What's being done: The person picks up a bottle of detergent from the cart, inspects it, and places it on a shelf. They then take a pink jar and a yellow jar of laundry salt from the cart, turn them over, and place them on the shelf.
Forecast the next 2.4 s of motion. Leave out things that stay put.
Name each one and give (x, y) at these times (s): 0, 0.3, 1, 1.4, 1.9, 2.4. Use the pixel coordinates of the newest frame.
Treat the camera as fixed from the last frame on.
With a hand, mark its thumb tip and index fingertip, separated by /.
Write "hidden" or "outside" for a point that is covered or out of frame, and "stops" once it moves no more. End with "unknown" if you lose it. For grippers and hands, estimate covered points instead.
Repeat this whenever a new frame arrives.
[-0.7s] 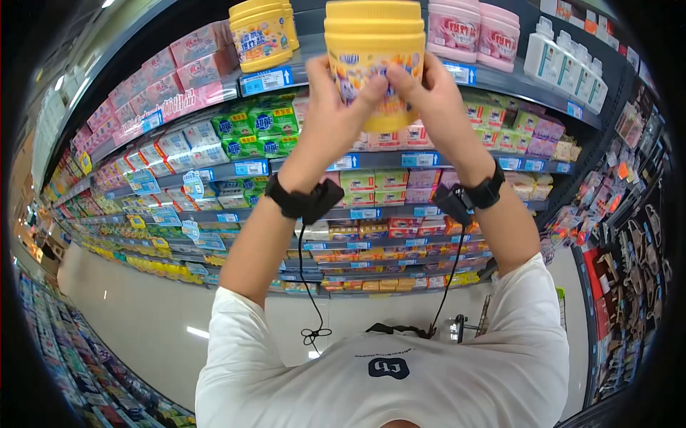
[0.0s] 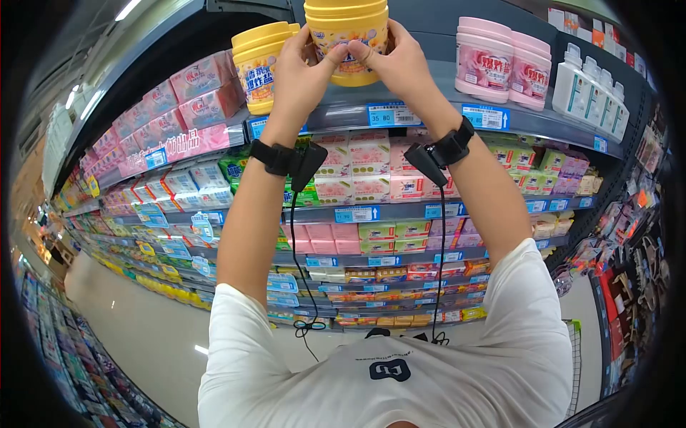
yellow jar of laundry salt: (347, 39) (356, 51) (358, 56) (340, 57) (343, 62) (343, 62)
left hand: (346, 46)/(327, 28) (347, 58)/(336, 52) (343, 76)/(317, 49) (336, 102)/(319, 66) (318, 154)/(317, 132) (337, 336)/(336, 336)
right hand: (345, 49)/(373, 23) (345, 59)/(371, 52) (360, 73)/(370, 58) (340, 73)/(357, 58) (397, 87)/(408, 71) (432, 318)/(429, 314)

